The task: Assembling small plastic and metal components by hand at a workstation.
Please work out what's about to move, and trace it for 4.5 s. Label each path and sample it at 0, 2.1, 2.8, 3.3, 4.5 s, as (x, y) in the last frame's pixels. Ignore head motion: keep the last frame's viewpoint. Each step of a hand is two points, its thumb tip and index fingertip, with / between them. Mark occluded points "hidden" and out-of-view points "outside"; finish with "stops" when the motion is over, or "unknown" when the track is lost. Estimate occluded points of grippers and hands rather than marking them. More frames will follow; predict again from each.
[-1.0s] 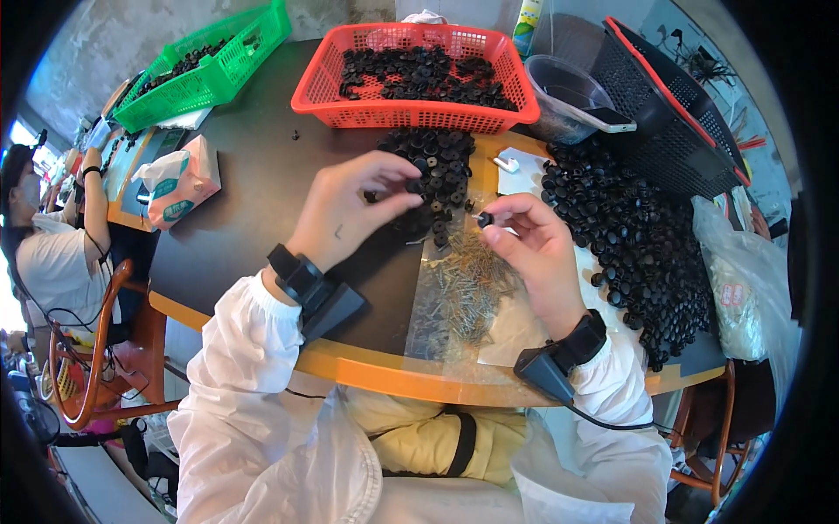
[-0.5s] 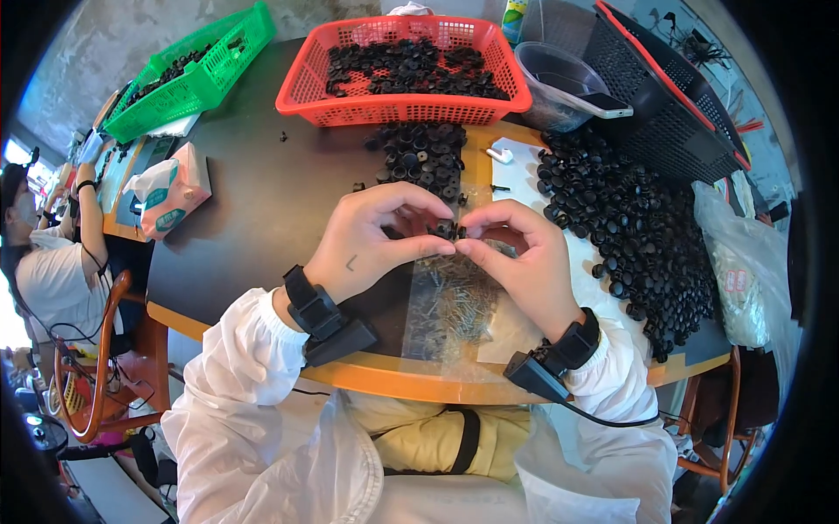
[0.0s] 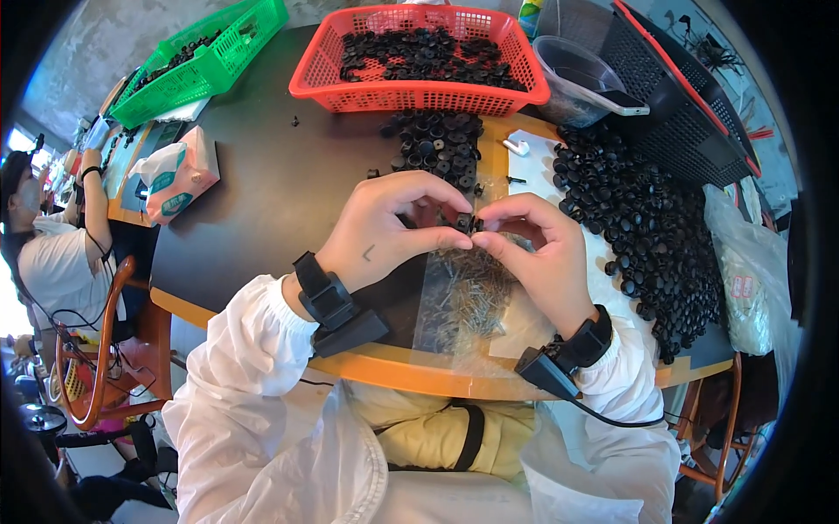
black plastic wheel with metal axle: (477, 225) (482, 239) (478, 235) (532, 228) (546, 207)
black plastic wheel: (464, 224) (472, 237) (474, 234) (530, 229) (543, 206)
left hand: (455, 244)/(459, 209) (465, 259)/(473, 217) (462, 262)/(486, 193) unknown
right hand: (482, 239)/(482, 215) (488, 238)/(489, 241) (476, 242)/(460, 233) (543, 238)/(514, 230) (527, 207)/(547, 205)

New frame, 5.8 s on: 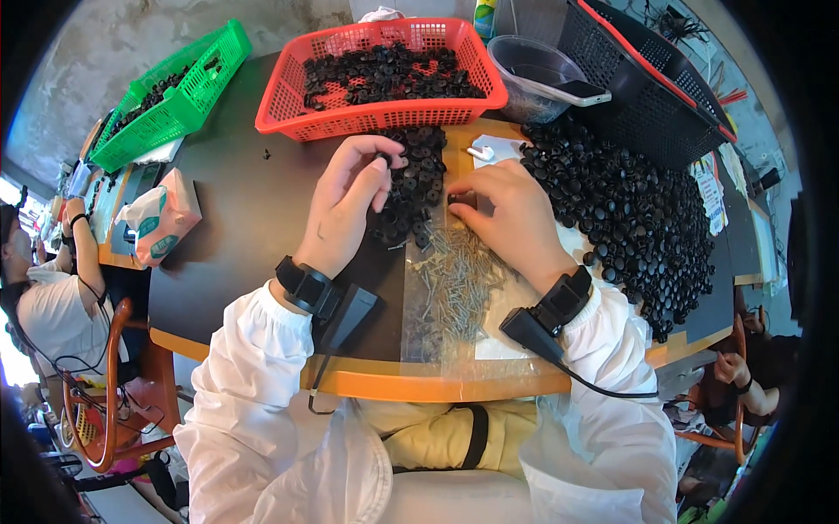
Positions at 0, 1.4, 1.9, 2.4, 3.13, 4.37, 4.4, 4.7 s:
black plastic wheel: hidden (440, 203) (448, 206) (455, 209) (453, 208) (457, 216) (457, 216) (475, 198)
left hand: (377, 161)/(399, 152) (429, 210)/(437, 192) (438, 213)/(445, 196) (445, 214)/(461, 195) (440, 213)/(456, 197) (451, 215)/(467, 184) (452, 216)/(467, 184) (439, 206)/(446, 173)
right hand: (462, 211)/(460, 190) (473, 222)/(476, 213) (475, 208)/(466, 198) (474, 215)/(470, 203) (476, 213)/(473, 197) (469, 227)/(468, 199) (469, 229)/(468, 201) (478, 215)/(471, 187)

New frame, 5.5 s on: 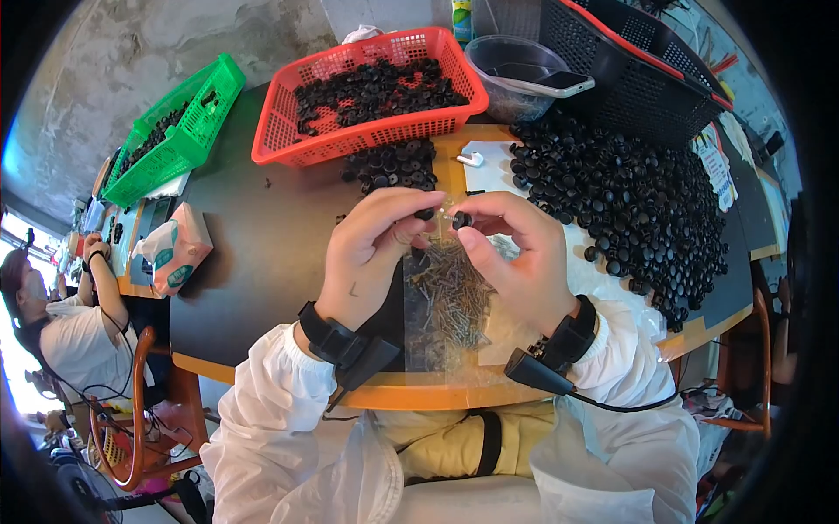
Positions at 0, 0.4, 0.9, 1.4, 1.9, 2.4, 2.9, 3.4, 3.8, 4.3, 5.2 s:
black plastic wheel: (461, 220) (448, 230) (447, 229) (445, 234) (444, 234) (446, 236) (444, 237) (445, 248) (449, 263) hidden hidden
black plastic wheel: (425, 214) (431, 225) (433, 228) (434, 234) (432, 234) (435, 236) (433, 237) (437, 248) (445, 263) hidden hidden
left hand: (427, 225)/(430, 200) (428, 241)/(432, 207) (435, 249)/(432, 210) (432, 250)/(431, 213) (432, 251)/(422, 215) (437, 254)/(427, 223) (436, 254)/(425, 221) (425, 252)/(432, 229) (432, 255)/(449, 238) (419, 230)/(411, 197) (402, 240)/(415, 221)
right hand: (458, 239)/(457, 211) (449, 247)/(453, 218) (453, 245)/(456, 218) (451, 247)/(453, 220) (449, 253)/(442, 212) (452, 252)/(440, 210) (453, 249)/(450, 225) (447, 262)/(430, 232) (450, 274)/(438, 246) (540, 178)/(542, 160) (484, 201)/(479, 190)

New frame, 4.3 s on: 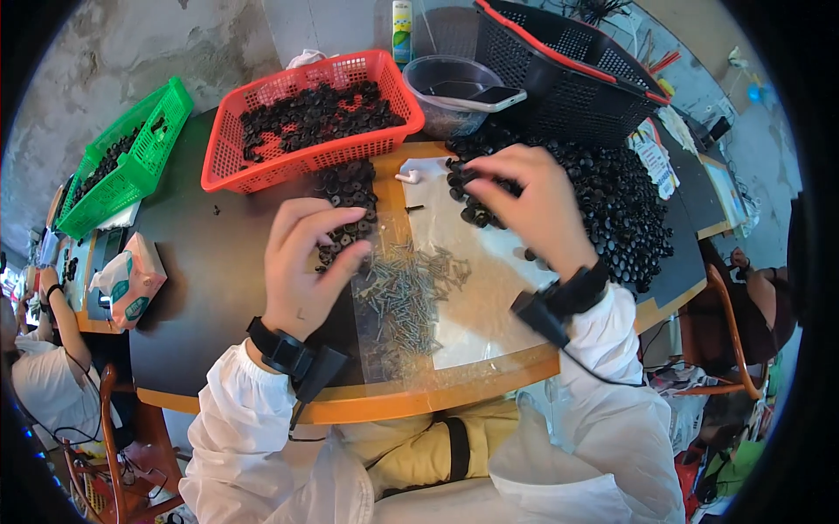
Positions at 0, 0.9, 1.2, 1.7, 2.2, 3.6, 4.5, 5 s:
black plastic wheel: hidden hidden hidden (366, 239) (330, 213) (340, 214) (373, 253) (375, 247)
left hand: (366, 246)/(357, 215) (350, 258)/(361, 239) (359, 278)/(365, 255) (365, 252)/(373, 228) (335, 226)/(346, 223) (348, 223)/(337, 200) (381, 269)/(370, 245) (380, 261)/(369, 239)
right hand: (478, 188)/(480, 171) (426, 215)/(421, 205) (421, 218)/(415, 209) (412, 258)/(411, 246) (413, 252)/(413, 246) (406, 275)/(402, 267) (399, 246)/(398, 208) (403, 246)/(389, 228)

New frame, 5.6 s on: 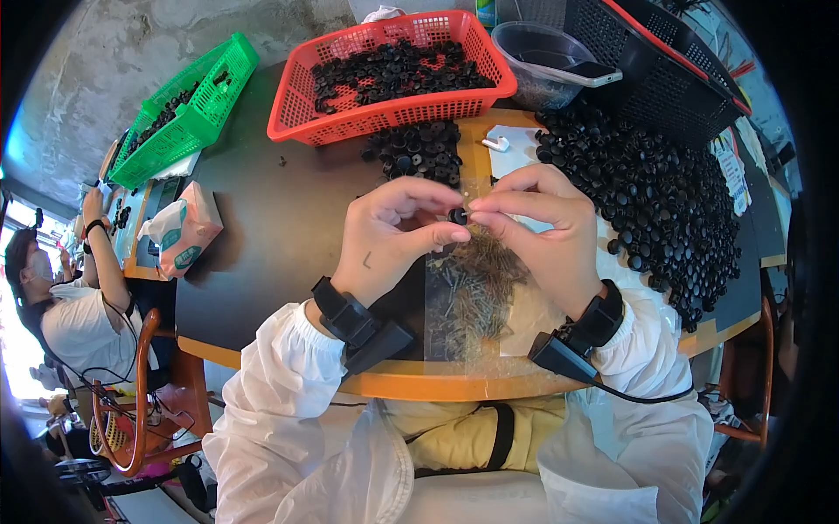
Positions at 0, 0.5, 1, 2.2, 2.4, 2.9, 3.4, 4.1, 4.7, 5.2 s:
black plastic wheel: (458, 216) (460, 222) (468, 222) (504, 175) (495, 179) (486, 192) (480, 200) (471, 214) (471, 220) (468, 226)
thin metal axle pin: (468, 211) (469, 221) (469, 220) (509, 191) (508, 170) (488, 183) (468, 197) (461, 214) (461, 225) (459, 226)
black plastic wheel: hidden hidden hidden hidden hidden hidden (423, 223) (451, 217) (446, 218) (449, 226)
left hand: (463, 233)/(451, 202) (459, 238)/(449, 184) (457, 229)/(455, 168) (399, 222)/(399, 200) (407, 225)/(407, 203) (413, 227)/(410, 205) (410, 221)/(406, 208) (445, 232)/(447, 204) (446, 237)/(436, 189) (448, 246)/(437, 189)
right hand: (483, 225)/(477, 204) (492, 224)/(485, 212) (471, 242)/(464, 207) (521, 166)/(496, 169) (512, 170)/(492, 168) (491, 199)/(486, 182) (485, 206)/(482, 193) (480, 214)/(468, 199) (470, 235)/(474, 210) (470, 243)/(473, 219)

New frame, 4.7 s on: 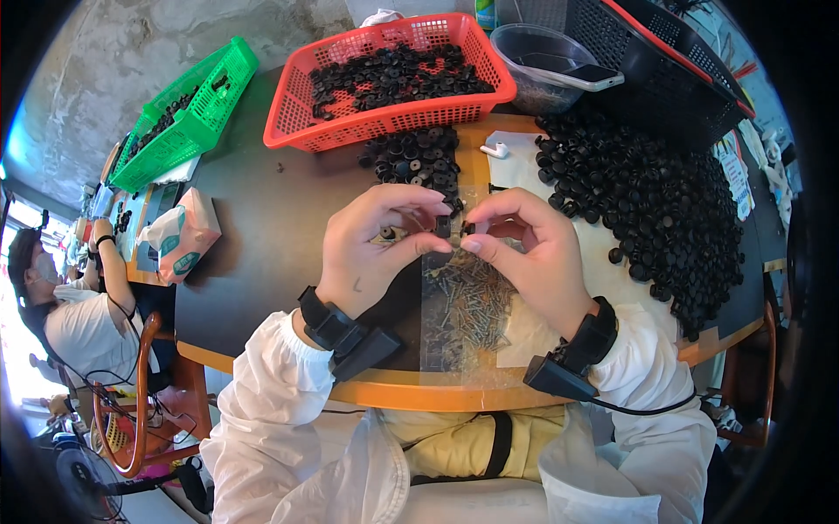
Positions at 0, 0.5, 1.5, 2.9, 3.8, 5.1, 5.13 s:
black plastic wheel: (468, 229) (465, 236) (468, 243) (465, 267) hidden hidden hidden
black plastic wheel: (443, 227) (445, 236) (453, 242) (458, 267) hidden hidden hidden
left hand: (443, 246)/(432, 198) (445, 256)/(433, 198) (451, 257)/(438, 200) (462, 281)/(466, 249) (378, 179)/(384, 163) (450, 276)/(450, 265) (451, 277)/(452, 266)
right hand: (467, 245)/(471, 220) (466, 253)/(470, 228) (467, 259)/(475, 233) (462, 280)/(448, 252) (579, 148)/(584, 120) (496, 191)/(484, 170) (500, 195)/(485, 173)

